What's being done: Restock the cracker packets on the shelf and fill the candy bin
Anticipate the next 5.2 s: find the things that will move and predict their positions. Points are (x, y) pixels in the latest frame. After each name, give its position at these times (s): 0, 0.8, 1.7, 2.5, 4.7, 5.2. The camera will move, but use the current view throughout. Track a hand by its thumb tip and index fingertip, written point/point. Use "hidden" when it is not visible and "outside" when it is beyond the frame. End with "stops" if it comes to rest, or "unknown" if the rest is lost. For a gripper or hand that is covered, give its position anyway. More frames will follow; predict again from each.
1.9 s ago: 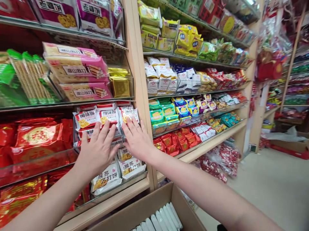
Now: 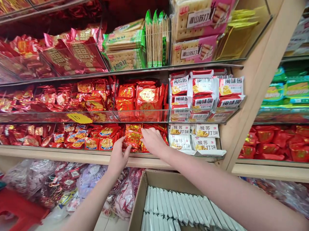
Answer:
white soda cracker packet: (177, 226) (177, 226) (177, 226) (177, 226) (177, 226) outside
left hand: (131, 144)/(127, 136) (132, 140)/(130, 138) (145, 144)/(140, 130) (145, 148)/(141, 135) unknown
right hand: (142, 140)/(142, 131) (144, 132)/(143, 128) (157, 143)/(153, 142) (159, 156)/(154, 148) outside outside

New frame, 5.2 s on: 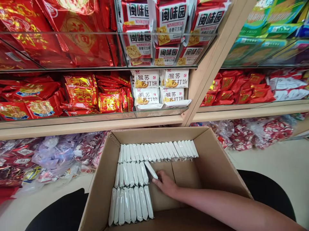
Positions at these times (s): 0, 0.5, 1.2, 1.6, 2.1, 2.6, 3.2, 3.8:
white soda cracker packet: (151, 170) (158, 171) (159, 152) (175, 89) (176, 89) (177, 88) (174, 91) (174, 91)
right hand: (154, 179)/(155, 178) (168, 182)/(164, 177) (175, 164)/(173, 153) (185, 106)/(180, 92) (178, 106)/(179, 88) (183, 105)/(179, 91) (183, 110)/(177, 95) (179, 115)/(173, 103)

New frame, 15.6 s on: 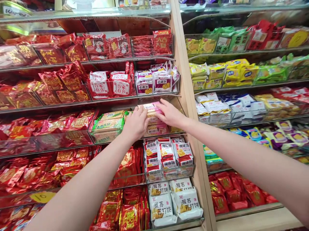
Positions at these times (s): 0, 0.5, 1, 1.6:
left hand: (148, 119)/(147, 109) (149, 112)/(147, 105) (151, 114)/(146, 105) (155, 117)/(153, 106)
right hand: (155, 115)/(155, 106) (157, 112)/(155, 106) (158, 116)/(155, 107) (163, 116)/(161, 104)

